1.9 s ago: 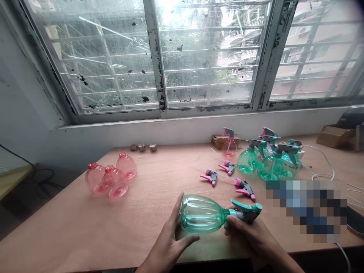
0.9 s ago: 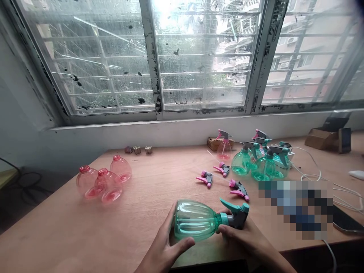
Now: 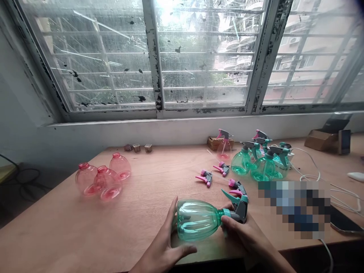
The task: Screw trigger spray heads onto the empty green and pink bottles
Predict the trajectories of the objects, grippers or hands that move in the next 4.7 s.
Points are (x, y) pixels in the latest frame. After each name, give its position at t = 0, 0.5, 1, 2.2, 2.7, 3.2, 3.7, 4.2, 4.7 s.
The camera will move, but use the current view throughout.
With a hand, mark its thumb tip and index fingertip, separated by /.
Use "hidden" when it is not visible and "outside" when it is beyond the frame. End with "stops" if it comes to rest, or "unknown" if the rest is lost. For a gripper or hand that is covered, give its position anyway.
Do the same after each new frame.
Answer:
left hand: (194, 245)/(177, 197) (193, 243)/(178, 197) (193, 240)/(178, 196) (193, 239)/(178, 197) (193, 238)/(179, 197) (193, 239)/(179, 198) (192, 237)/(179, 199) stops

